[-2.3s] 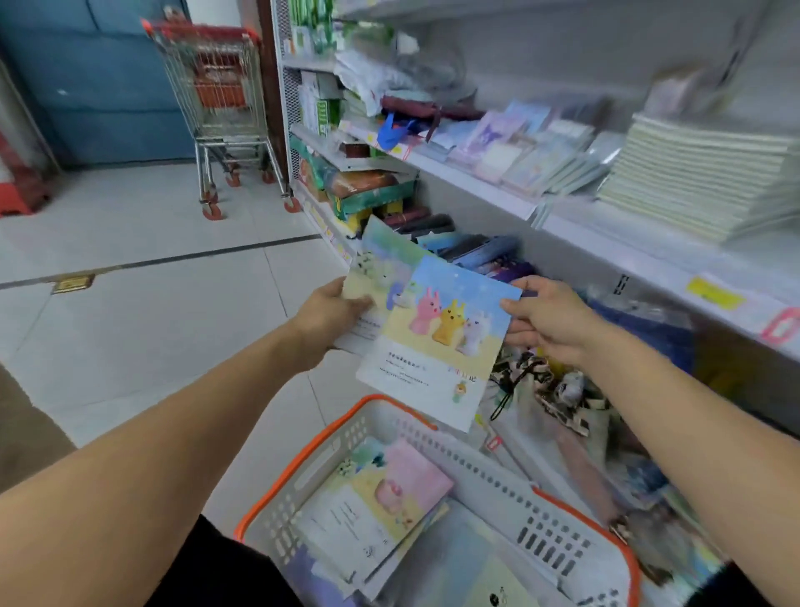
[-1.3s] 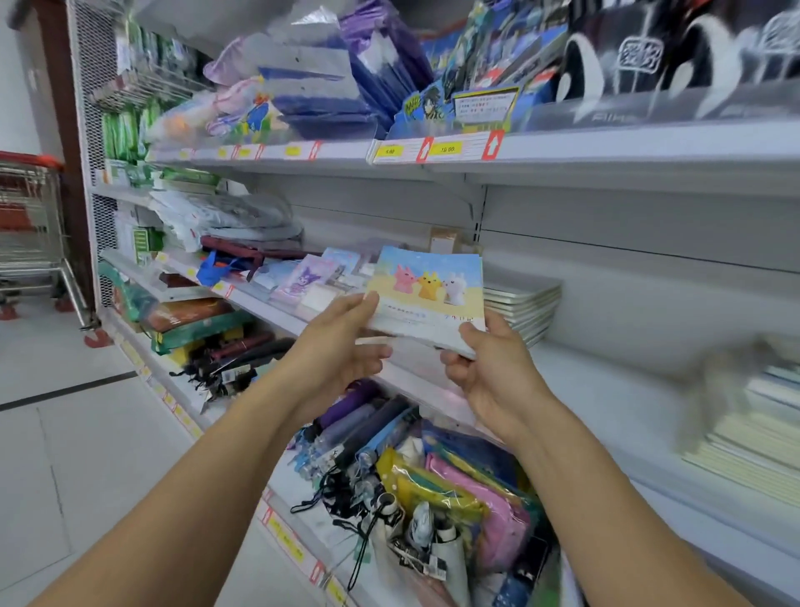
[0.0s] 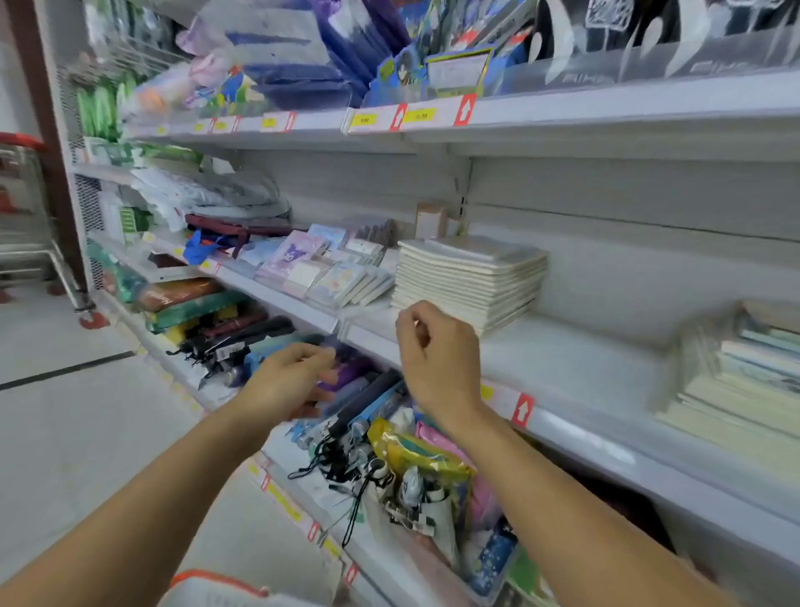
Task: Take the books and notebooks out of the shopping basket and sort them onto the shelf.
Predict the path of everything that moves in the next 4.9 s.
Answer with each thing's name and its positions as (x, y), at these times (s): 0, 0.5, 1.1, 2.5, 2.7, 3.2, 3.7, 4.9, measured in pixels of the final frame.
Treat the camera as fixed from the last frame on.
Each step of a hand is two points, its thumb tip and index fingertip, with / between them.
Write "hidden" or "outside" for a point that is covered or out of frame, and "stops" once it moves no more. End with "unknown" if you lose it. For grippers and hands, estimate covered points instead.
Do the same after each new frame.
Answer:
pink cartoon notebook: hidden outside outside hidden hidden hidden (233, 299) hidden
notebook with blue and yellow bears: hidden hidden outside (178, 507) (204, 485) (296, 395) (327, 344) (473, 238)
left hand: (335, 353)/(334, 367) outside outside/(106, 606) (150, 434)/(192, 471) (203, 443)/(220, 453) (257, 364)/(282, 373) (270, 360)/(297, 360) (385, 255)/(391, 271)
right hand: (403, 313)/(398, 334) outside (244, 505)/(233, 512) (313, 450)/(278, 440) (308, 439)/(287, 418) (354, 416)/(348, 405) (387, 387)/(371, 369) (477, 245)/(498, 257)

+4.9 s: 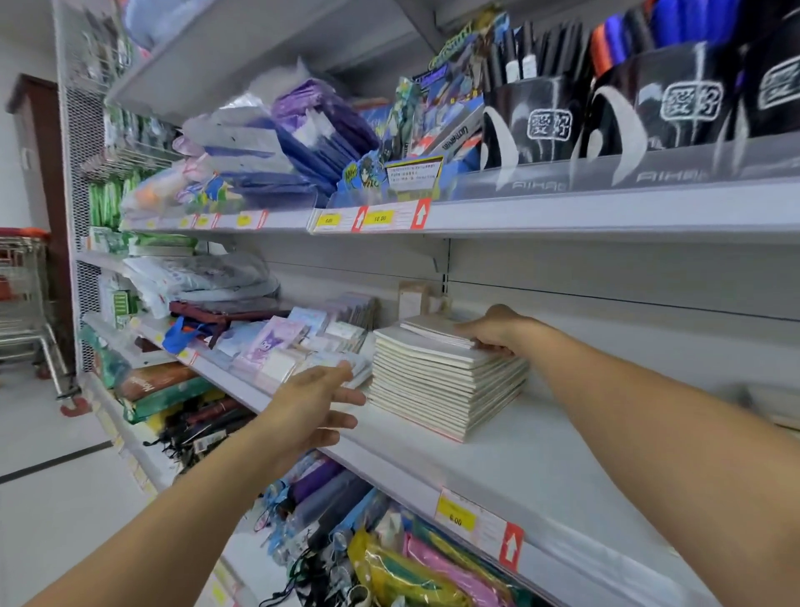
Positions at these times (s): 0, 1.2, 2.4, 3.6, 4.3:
notebook with blue and yellow bears: (448, 330) hidden hidden (418, 377) hidden
blue notebook with three rabbits: outside outside outside (248, 547) (439, 332)
left hand: (348, 361)/(356, 376) outside outside (201, 553)/(222, 522) (297, 402)/(322, 409)
right hand: (455, 334)/(478, 345) outside outside (265, 574)/(266, 554) (454, 338)/(466, 337)

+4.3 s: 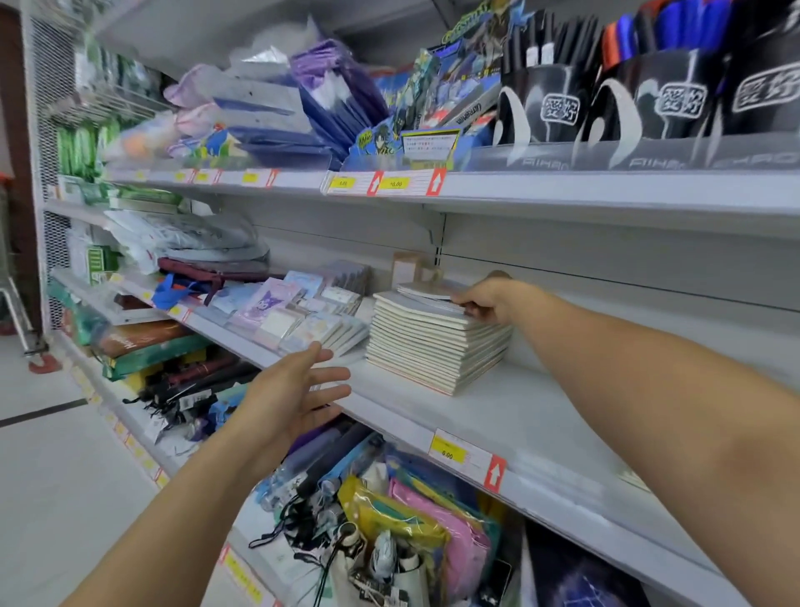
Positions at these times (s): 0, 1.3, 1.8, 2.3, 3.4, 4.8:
green notebook with pink animals: hidden outside outside outside (412, 296) (428, 293)
left hand: (318, 345)/(338, 354) outside outside (7, 589)/(12, 587) (303, 315)/(320, 317) (279, 370)/(296, 377)
right hand: (450, 303)/(461, 303) outside outside (200, 547)/(187, 560) (431, 325)/(429, 308) (454, 303)/(462, 296)

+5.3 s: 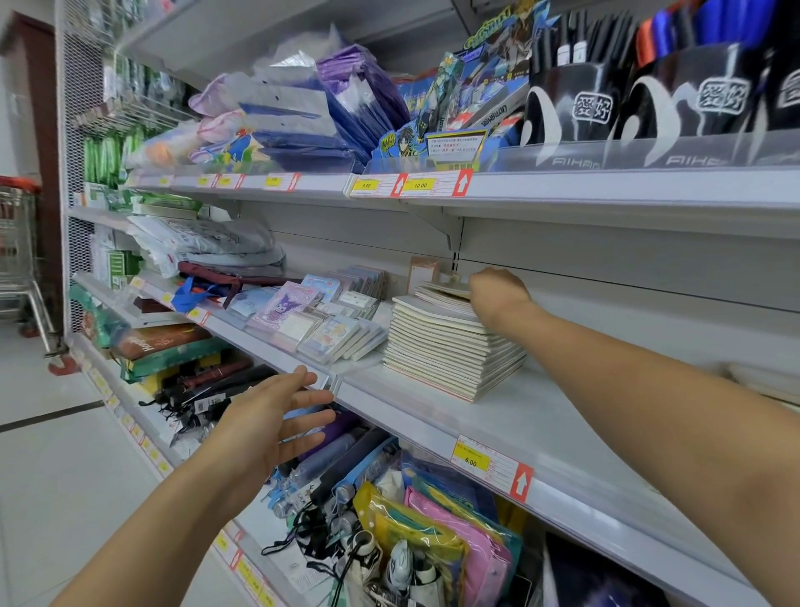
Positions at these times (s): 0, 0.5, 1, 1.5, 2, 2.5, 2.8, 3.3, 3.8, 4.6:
blue notebook with three rabbits: outside outside outside outside outside outside (98, 605) hidden hidden hidden
pastel notebook with three bears: hidden hidden hidden outside outside outside (173, 548) (328, 429) (443, 271) (453, 297)
left hand: (304, 369)/(317, 378) (268, 513)/(253, 538) outside outside outside outside (142, 473)/(176, 468) (312, 422)/(318, 414) (353, 301)/(386, 305) (350, 370)/(366, 378)
right hand: (497, 295)/(486, 299) (320, 434)/(323, 453) outside outside outside (249, 603)/outside (278, 469)/(266, 490) (344, 446)/(397, 373) (461, 313)/(463, 303) (474, 287)/(482, 271)

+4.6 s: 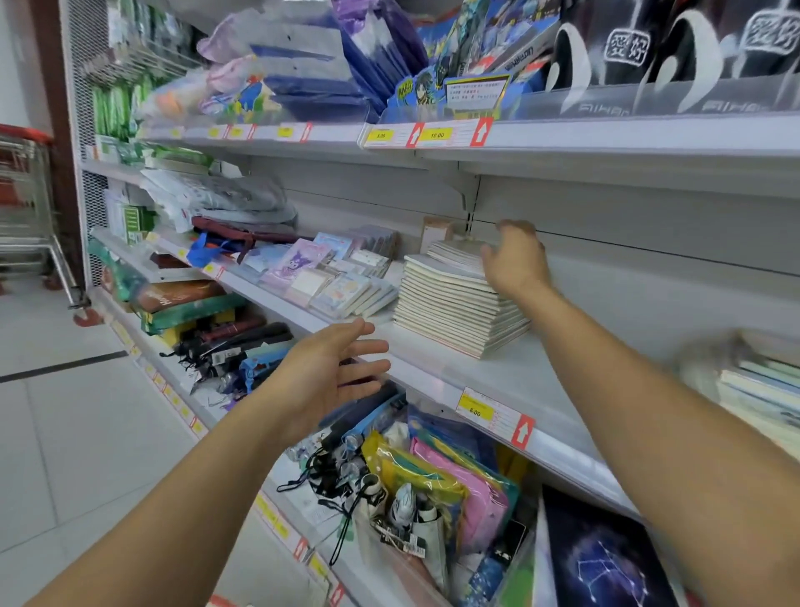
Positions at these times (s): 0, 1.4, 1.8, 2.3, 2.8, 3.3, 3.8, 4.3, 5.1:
pastel notebook with three bears: (465, 255) hidden hidden hidden hidden (486, 258) (486, 258) hidden hidden
cream constellation notebook: hidden outside outside outside (44, 597) hidden hidden hidden hidden
cream constellation notebook: hidden hidden outside outside outside (300, 454) (419, 317) (474, 249) (450, 277)
left hand: (362, 320)/(377, 329) (97, 606)/(87, 603) outside/(108, 583) outside/(76, 598) (94, 521)/(107, 499) (291, 399)/(300, 400) (370, 321)/(377, 308) (355, 265)/(370, 267) (254, 464)/(248, 478)
right hand: (488, 245)/(496, 230) outside outside outside (280, 529)/(282, 526) (382, 356)/(393, 361) (437, 345)/(441, 323) (502, 254)/(494, 251) (326, 374)/(335, 389)

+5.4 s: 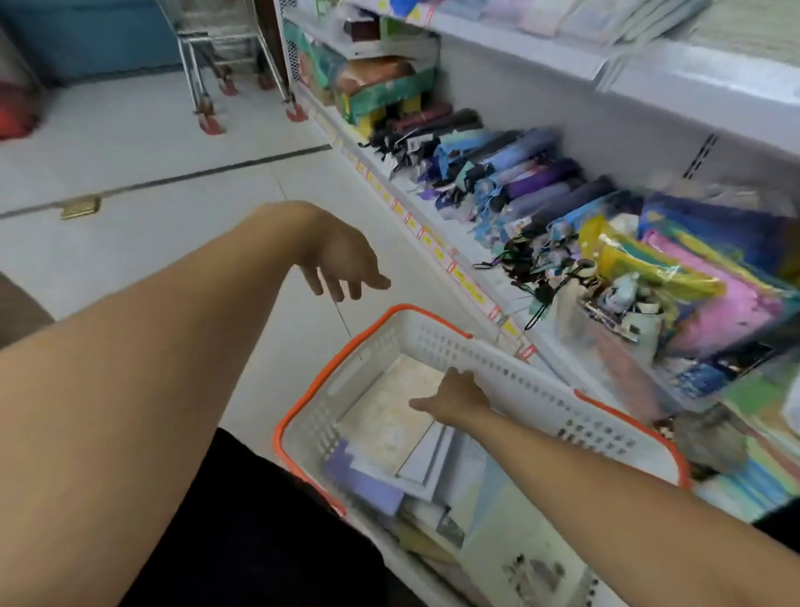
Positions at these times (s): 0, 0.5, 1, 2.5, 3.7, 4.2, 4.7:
beige floral notebook: (394, 412) (403, 412) (428, 321) (362, 231) (422, 285) (734, 18) hidden
pale lavender notebook: (422, 453) (422, 453) (422, 453) (465, 246) (406, 407) (406, 407) hidden
pale green illustrated diary: (525, 557) (525, 557) (525, 557) (525, 557) (491, 434) (628, 99) outside
left hand: (391, 282)/(374, 286) (378, 272)/(362, 275) (408, 283)/(374, 269) (359, 206)/(350, 201) (434, 259)/(439, 257) (585, 122)/(580, 95) outside
right hand: (406, 400)/(452, 371) (446, 398)/(460, 396) (487, 314)/(489, 305) (515, 270)/(506, 261) (527, 391)/(518, 378) (654, 39)/outside outside

